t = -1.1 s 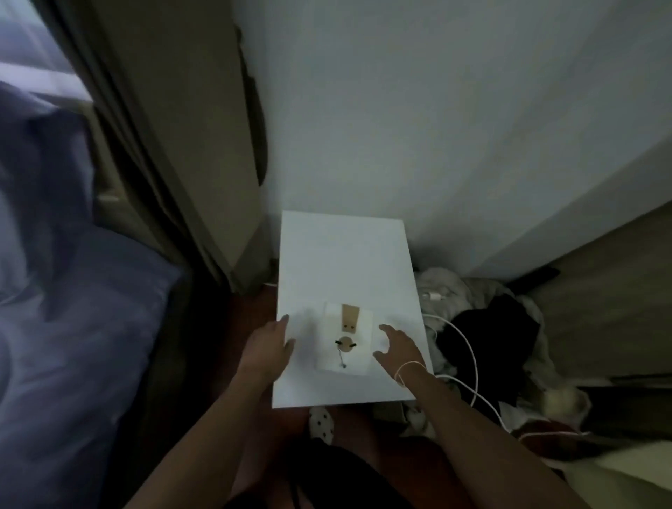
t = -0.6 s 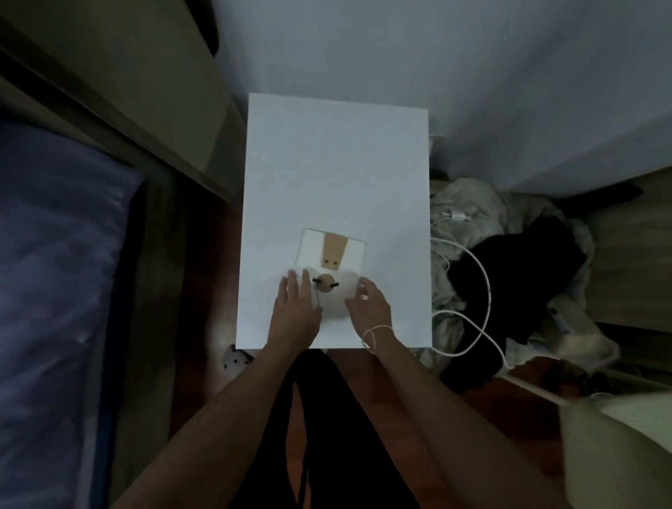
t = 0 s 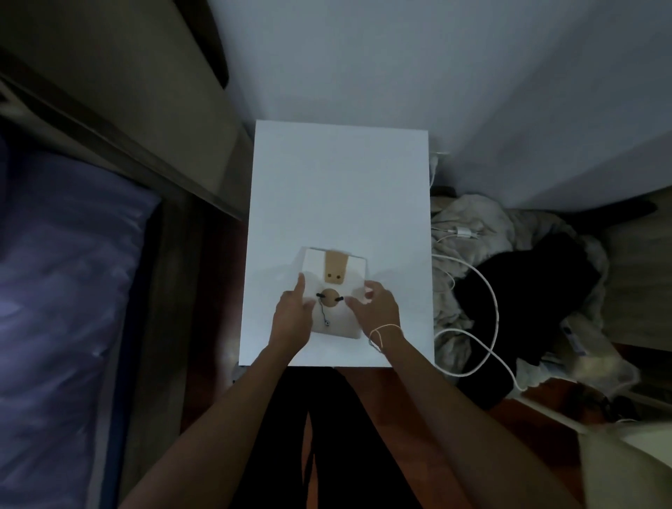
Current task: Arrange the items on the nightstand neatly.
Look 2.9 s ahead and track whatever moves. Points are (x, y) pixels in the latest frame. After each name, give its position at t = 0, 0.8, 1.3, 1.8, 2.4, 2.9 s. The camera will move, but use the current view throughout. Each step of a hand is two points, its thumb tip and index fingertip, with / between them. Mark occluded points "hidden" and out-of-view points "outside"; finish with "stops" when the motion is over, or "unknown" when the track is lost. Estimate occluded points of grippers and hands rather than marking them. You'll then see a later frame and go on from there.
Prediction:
white square picture frame: (333, 293) (330, 298) (337, 262) (340, 252) (337, 162) (339, 132)
left hand: (310, 297)/(299, 269) (308, 296)/(296, 274) (305, 246)/(307, 251) (302, 278)/(310, 245) (312, 187)/(307, 153) (308, 163)/(300, 128)
right hand: (345, 296)/(364, 283) (326, 284)/(333, 242) (361, 277)/(359, 265) (365, 268)/(368, 253) (349, 184)/(363, 164) (349, 155)/(367, 137)

